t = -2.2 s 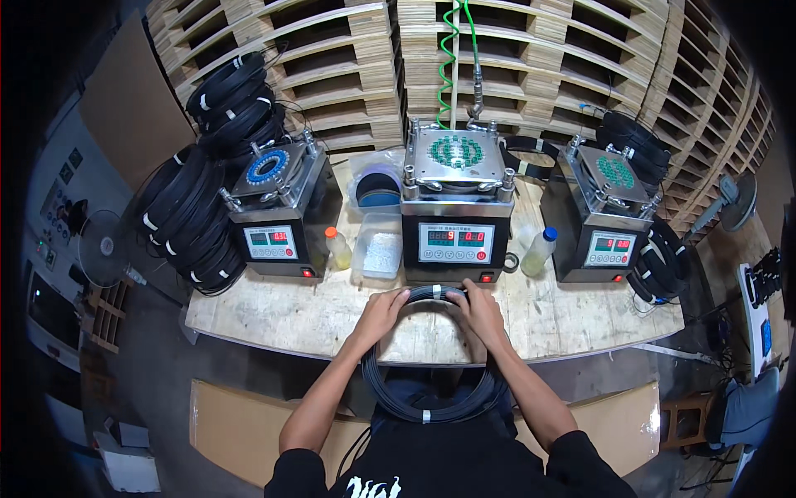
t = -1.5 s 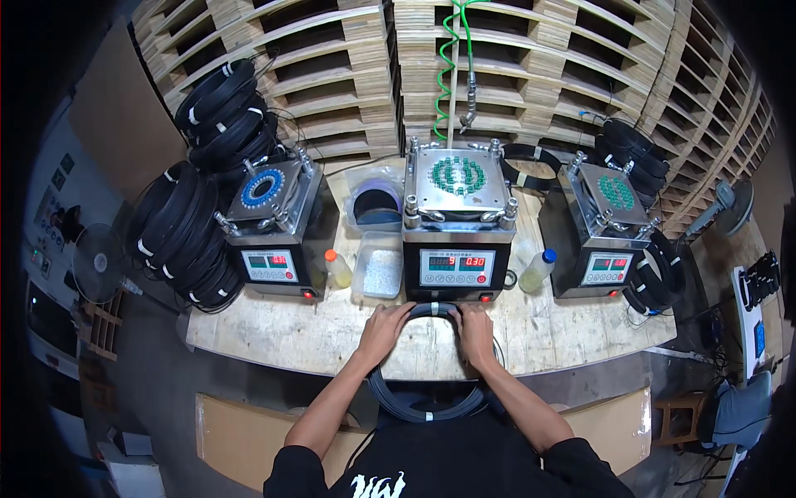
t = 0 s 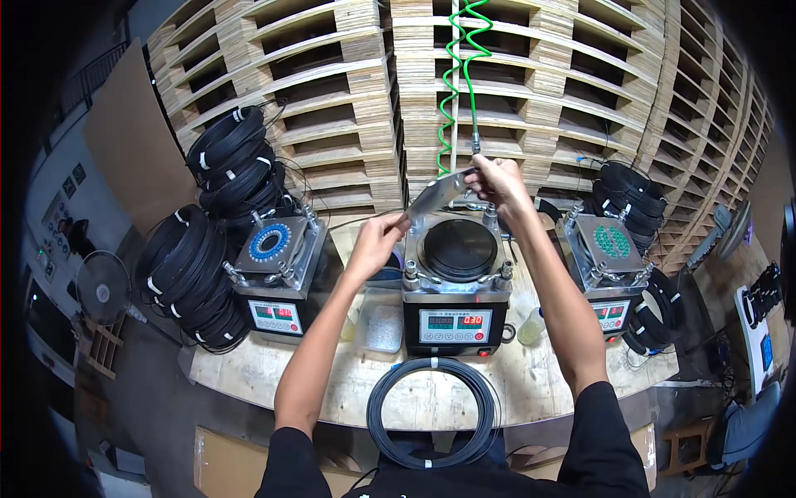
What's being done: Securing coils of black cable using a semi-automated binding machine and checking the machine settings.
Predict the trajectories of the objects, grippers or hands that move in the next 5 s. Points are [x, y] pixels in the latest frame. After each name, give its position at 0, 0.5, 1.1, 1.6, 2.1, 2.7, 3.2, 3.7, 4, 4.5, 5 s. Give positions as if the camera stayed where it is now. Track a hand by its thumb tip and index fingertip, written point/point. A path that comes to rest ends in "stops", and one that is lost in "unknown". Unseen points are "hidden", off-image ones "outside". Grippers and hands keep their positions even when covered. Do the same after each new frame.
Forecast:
square metal plate with green connectors: [435, 195] [421, 205] [410, 198] [408, 201] [412, 196] stops
metal spray gun on green hose: [476, 148] [476, 148] [476, 148] [481, 164] [517, 237] [539, 265] [537, 253] [472, 204] [475, 204] [489, 192] [534, 241]
left hand: [408, 228]/[412, 220] [407, 235]/[398, 245] [405, 236]/[396, 252] [402, 240]/[397, 252] [408, 238]/[401, 242] [403, 231]/[399, 229] stops
right hand: [473, 159]/[470, 174] [433, 160]/[447, 174] [482, 146]/[489, 144] [473, 167]/[479, 164] [498, 228]/[491, 215] [526, 258]/[519, 257] [515, 258]/[508, 260] [457, 198]/[451, 203] [462, 195]/[456, 199] [476, 183]/[471, 185] [520, 236]/[509, 235]

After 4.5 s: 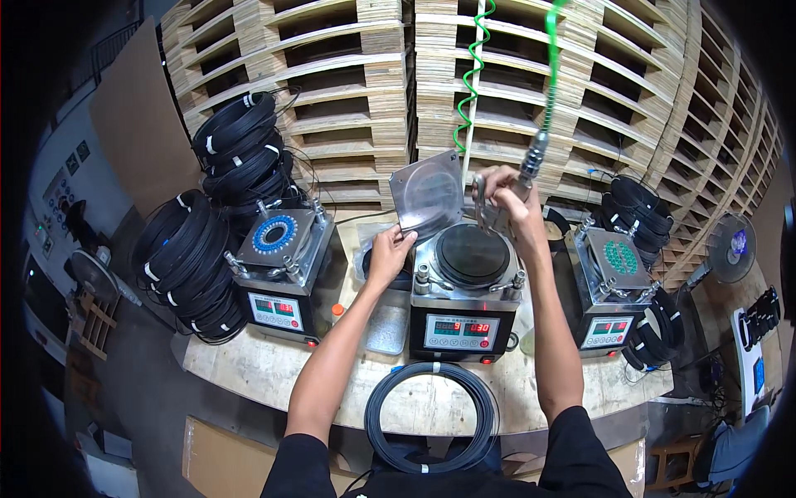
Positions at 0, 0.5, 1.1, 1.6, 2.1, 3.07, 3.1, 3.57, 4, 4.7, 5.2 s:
metal spray gun on green hose: [510, 199] [563, 256] [607, 272] [585, 275] [566, 277] [556, 260] [553, 260] [566, 243] [589, 241] [545, 191] [489, 159]
round black polishing pad: [473, 251] [473, 251] [473, 251] [478, 251] [463, 246] [448, 210] [447, 211] [456, 214] [475, 251] stops
left hand: [414, 235]/[414, 227] [413, 232]/[413, 226] [425, 222]/[414, 203] [478, 276]/[485, 258] [455, 243]/[472, 214] [434, 220]/[433, 197] [435, 220]/[433, 196] [445, 224]/[452, 201] [451, 275]/[469, 258] [436, 224]/[436, 219] [411, 235]/[409, 235]
right hand: [497, 189]/[491, 190] [538, 246]/[527, 244] [576, 263]/[569, 259] unknown

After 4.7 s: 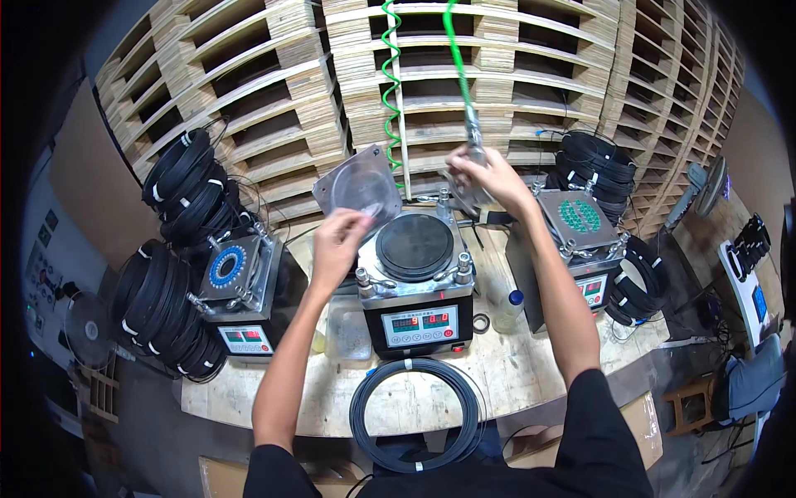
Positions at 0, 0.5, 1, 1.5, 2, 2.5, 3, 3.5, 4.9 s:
metal spray gun on green hose: [473, 167] [422, 145] [422, 153] stops
plastic bottle with blue cap: [507, 312] [507, 312] [507, 312] [511, 288] [430, 245] [442, 207] [427, 241] [412, 221] [511, 326]
left hand: [369, 225]/[370, 220] [354, 240]/[354, 240] [350, 236]/[353, 235] [352, 237]/[353, 242] [358, 235]/[359, 234] [361, 235]/[361, 239] [359, 235]/[358, 239] [359, 236]/[359, 238] [365, 237]/[359, 244]
right hand: [454, 161]/[452, 164] [411, 143]/[427, 142] [528, 269]/[531, 258] [498, 299]/[520, 278] [461, 252]/[434, 223] [468, 206]/[452, 190] [457, 236]/[430, 223] [441, 229]/[420, 201] [329, 155]/[359, 168]

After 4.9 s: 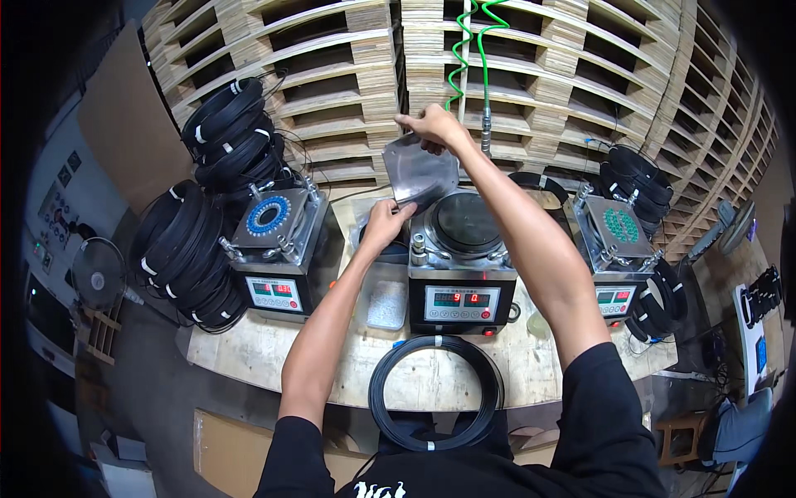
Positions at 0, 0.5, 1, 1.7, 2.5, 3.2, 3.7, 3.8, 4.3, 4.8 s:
black cable coil with white tape: [433, 393] [433, 393] [433, 393] [433, 393] [411, 391] [242, 258] [260, 260] [261, 262] [254, 265] [261, 261]
square metal plate with green connectors: [420, 172] [476, 180] [466, 208] [463, 214] stops
left hand: [416, 206]/[407, 213] [442, 220]/[434, 181] [424, 216]/[417, 189] [386, 254]/[384, 244] [369, 353]/[362, 334] [214, 222]/[220, 210] [239, 222]/[252, 213] [238, 220]/[250, 212] [230, 190]/[239, 184] [267, 180]/[272, 175]
right hand: [396, 119]/[423, 138] [510, 171]/[515, 153] [503, 208]/[503, 190] [529, 258]/[529, 252] [449, 347]/[452, 326] [281, 209]/[286, 196] [306, 221]/[313, 210] [308, 216]/[314, 208] [315, 180]/[318, 164] [286, 171]/[293, 166]

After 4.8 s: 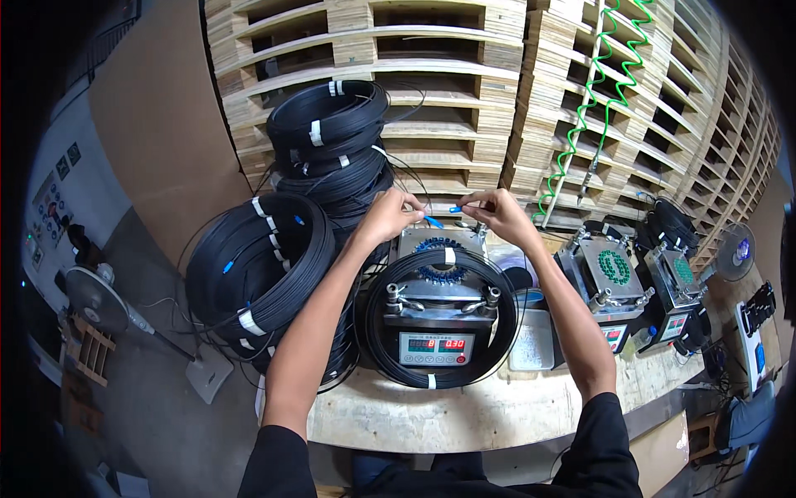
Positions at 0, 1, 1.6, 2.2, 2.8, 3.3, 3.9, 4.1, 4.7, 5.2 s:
left hand: [420, 216]/[419, 210] [425, 234]/[423, 225] [412, 232]/[417, 226] [433, 235]/[430, 227] [436, 232]/[437, 222] [434, 237]/[431, 231] [457, 220]/[440, 235] [453, 222]/[438, 233] [451, 223]/[442, 234] [458, 223]/[453, 233]
right hand: [464, 212]/[463, 207] [457, 237]/[460, 233] [446, 237]/[440, 231] [461, 243]/[453, 234] [460, 240]/[450, 231] [464, 228]/[459, 226] [474, 216]/[473, 224] [486, 214]/[482, 221] [485, 215]/[483, 217] [489, 218]/[483, 206]

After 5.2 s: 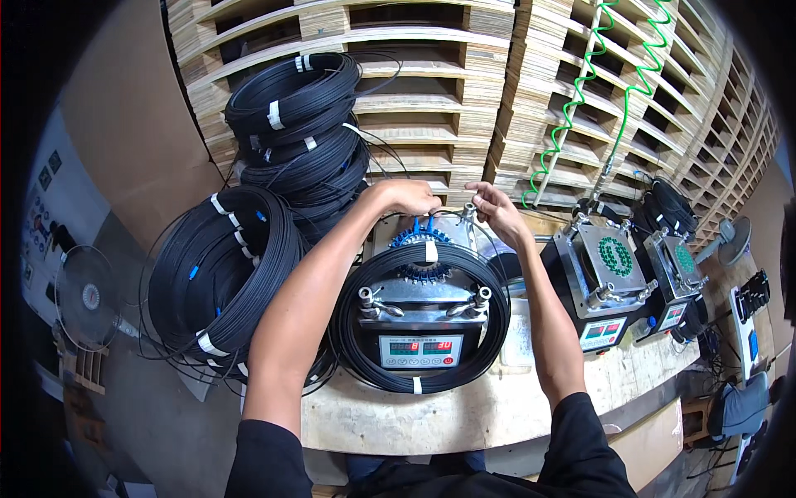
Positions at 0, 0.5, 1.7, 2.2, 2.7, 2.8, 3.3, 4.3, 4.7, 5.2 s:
left hand: [437, 207]/[433, 217] [383, 170]/[406, 191] [358, 197]/[336, 178] [398, 325]/[383, 309] [364, 316]/[355, 310] [363, 320]/[353, 310] [353, 311]/[349, 302] [345, 309]/[350, 306] [344, 309]/[349, 305] [379, 366]/[347, 350]
right hand: [473, 199]/[466, 185] [455, 225]/[483, 188] [448, 221]/[472, 189] [502, 284]/[497, 259] [463, 326]/[462, 302] [463, 327]/[462, 302] [458, 332]/[458, 304] [504, 301]/[510, 290] [496, 306]/[502, 287] [447, 362]/[488, 330]

